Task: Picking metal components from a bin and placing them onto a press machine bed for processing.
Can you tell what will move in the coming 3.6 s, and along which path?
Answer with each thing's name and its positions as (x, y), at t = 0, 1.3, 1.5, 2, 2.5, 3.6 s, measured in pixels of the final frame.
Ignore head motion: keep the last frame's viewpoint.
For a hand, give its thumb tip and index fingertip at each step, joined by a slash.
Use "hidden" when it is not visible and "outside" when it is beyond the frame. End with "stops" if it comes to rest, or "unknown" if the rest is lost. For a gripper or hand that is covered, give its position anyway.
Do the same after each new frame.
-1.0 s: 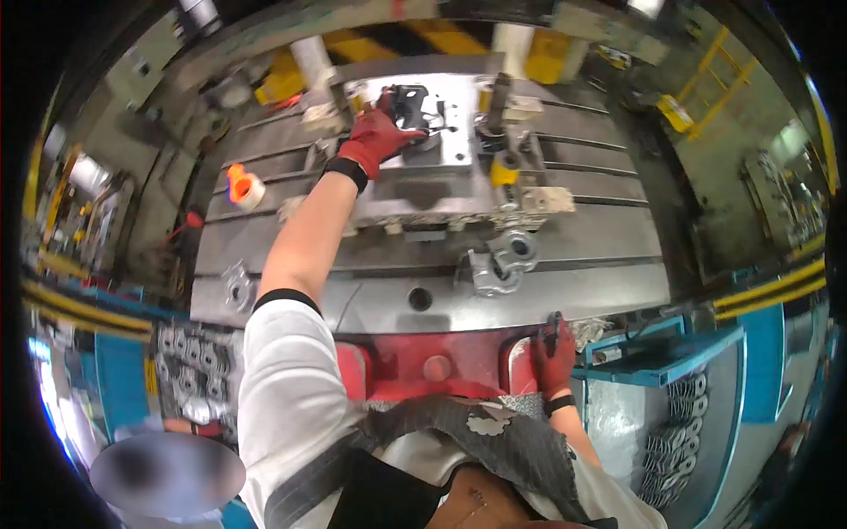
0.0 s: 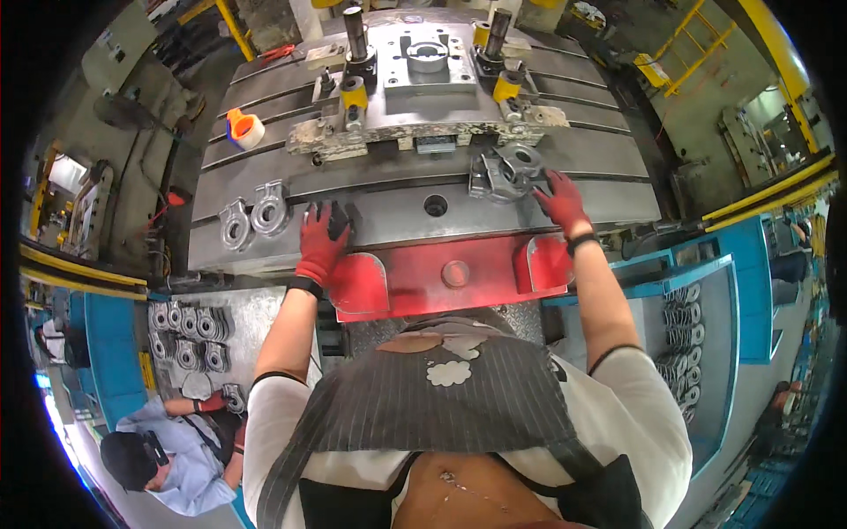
stamped metal ring bracket: (520, 163) (431, 46) (428, 51) stops
left hand: (347, 230)/(327, 203) (371, 238)/(355, 215) (371, 239)/(354, 215) (328, 242)/(316, 226) (350, 288)/(351, 279) (317, 275)/(326, 271)
right hand: (540, 193)/(547, 170) (400, 69)/(427, 50) (397, 78)/(423, 53) (544, 148)/(548, 135) (563, 267)/(555, 263) (579, 256)/(579, 246)

